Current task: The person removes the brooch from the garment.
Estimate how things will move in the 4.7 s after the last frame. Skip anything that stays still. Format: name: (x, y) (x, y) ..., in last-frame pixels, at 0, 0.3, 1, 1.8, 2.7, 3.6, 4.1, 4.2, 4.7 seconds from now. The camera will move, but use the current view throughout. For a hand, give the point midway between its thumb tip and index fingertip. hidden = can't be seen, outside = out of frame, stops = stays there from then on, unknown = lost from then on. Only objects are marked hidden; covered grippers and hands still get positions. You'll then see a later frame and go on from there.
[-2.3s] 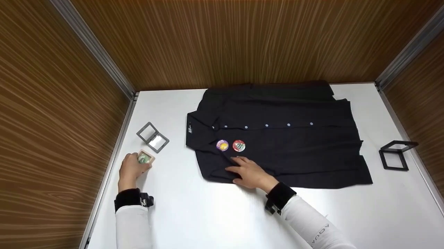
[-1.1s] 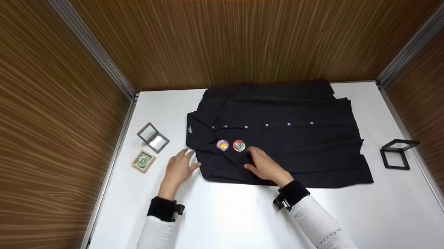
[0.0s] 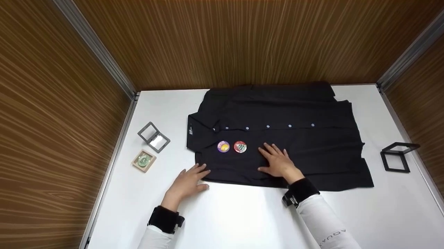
left hand: (213, 177) (213, 178) (218, 164) (226, 149) (228, 147) (223, 140) stops
right hand: (262, 157) (263, 159) (262, 159) (257, 155) (242, 155) (236, 151) (230, 149) stops

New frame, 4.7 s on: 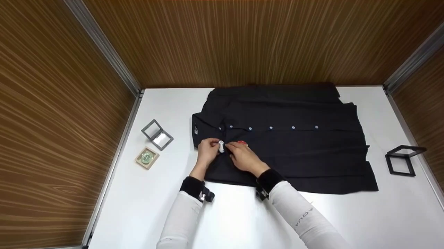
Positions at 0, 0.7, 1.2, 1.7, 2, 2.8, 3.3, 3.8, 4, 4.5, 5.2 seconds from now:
purple and yellow round brooch: (221, 147) (219, 147) (218, 148) (218, 148) (218, 148) (219, 148) (219, 148) (219, 148) (218, 148) (216, 151) (208, 150)
left hand: (224, 141) (220, 142) (220, 143) (220, 143) (220, 143) (220, 142) (220, 144) (221, 144) (221, 144) (217, 145) (209, 145)
right hand: (232, 148) (231, 150) (225, 149) (224, 151) (223, 152) (225, 152) (226, 152) (227, 152) stops

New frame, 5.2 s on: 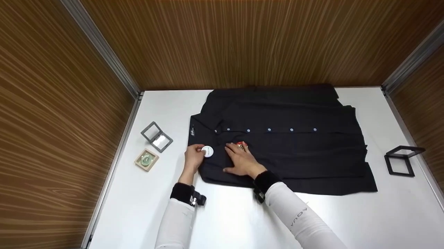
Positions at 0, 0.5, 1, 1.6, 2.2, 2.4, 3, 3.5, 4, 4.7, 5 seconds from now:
purple and yellow round brooch: (207, 151) (212, 147) (221, 142) (229, 143) (233, 144) stops
left hand: (208, 147) (213, 142) (221, 138) (230, 139) (233, 141) (233, 140) (233, 142) stops
right hand: (228, 157) (232, 146) (240, 138) (238, 140) (239, 141) stops

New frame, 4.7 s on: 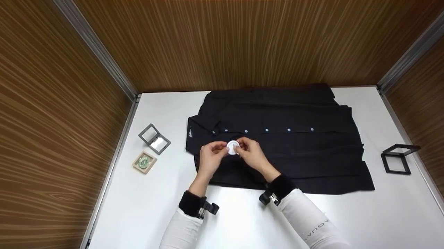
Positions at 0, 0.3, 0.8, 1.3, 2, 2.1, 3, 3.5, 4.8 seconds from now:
purple and yellow round brooch: (233, 147) (233, 147) (233, 146) (233, 145) (230, 154) (230, 156) (206, 153) (185, 149) (159, 143)
left hand: (231, 145) (232, 145) (233, 144) (231, 144) (230, 149) (230, 151) (207, 151) (185, 148) (159, 142)
right hand: (239, 145) (239, 145) (238, 142) (239, 143) (237, 150) (237, 151) (257, 146) (270, 145) (271, 151)

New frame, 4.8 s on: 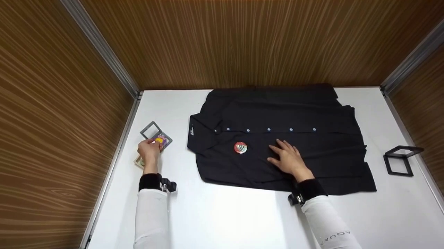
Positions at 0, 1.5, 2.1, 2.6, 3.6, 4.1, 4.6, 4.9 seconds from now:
gray hinged display case: (158, 138) (158, 138) (158, 138) (160, 139) (163, 139) (166, 140) (168, 140) (169, 141)
left hand: (161, 140) (159, 143) (158, 133) (152, 124) (167, 136) (171, 139) (172, 141) (174, 143)
right hand: (272, 150) (272, 152) (272, 152) (272, 152) (256, 150) stops

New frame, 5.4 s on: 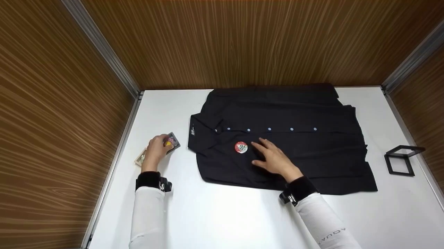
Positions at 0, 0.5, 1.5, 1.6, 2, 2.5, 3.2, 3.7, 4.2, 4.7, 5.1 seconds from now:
purple and yellow round brooch: (169, 142) (169, 143) (165, 142) (164, 143) (162, 144) stops
gray hinged display case: (171, 142) (170, 143) (165, 141) (164, 142) (162, 143) stops
left hand: (174, 139) (174, 139) (169, 140) (167, 141) (166, 142) (197, 141) (217, 154) (211, 156) (209, 158) (222, 150) (234, 150)

